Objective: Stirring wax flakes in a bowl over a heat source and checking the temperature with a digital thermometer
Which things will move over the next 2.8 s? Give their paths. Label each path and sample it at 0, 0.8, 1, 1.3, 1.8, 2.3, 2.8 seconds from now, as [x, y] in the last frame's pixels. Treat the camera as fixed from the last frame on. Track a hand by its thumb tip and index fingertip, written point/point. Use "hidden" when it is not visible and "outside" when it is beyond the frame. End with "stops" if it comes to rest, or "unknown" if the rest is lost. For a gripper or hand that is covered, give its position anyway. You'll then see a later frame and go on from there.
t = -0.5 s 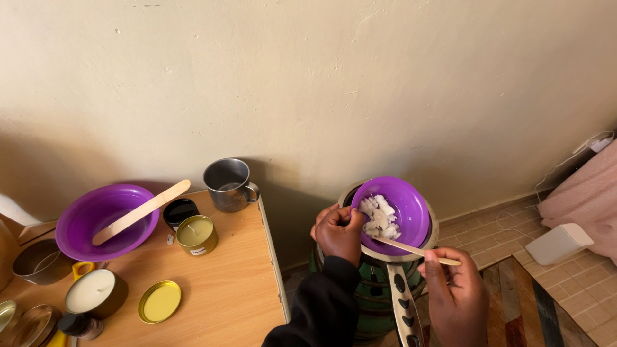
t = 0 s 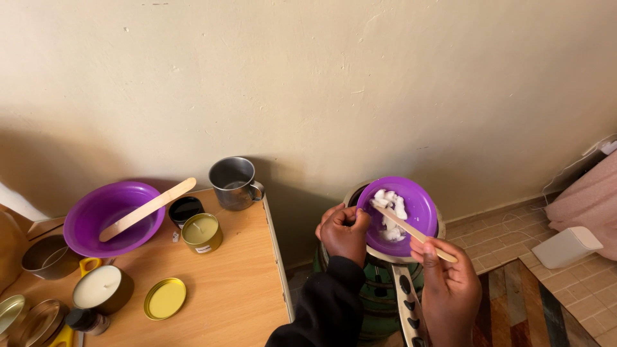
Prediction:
flat wooden stirring stick: [415, 232] [453, 245] [445, 250] [438, 247] [431, 247] [422, 254] [445, 237]
right hand: [427, 250]/[427, 240] [469, 262]/[470, 255] [465, 273]/[464, 251] [458, 266]/[454, 249] [453, 272]/[451, 251] [449, 271]/[436, 259] [470, 245]/[461, 236]

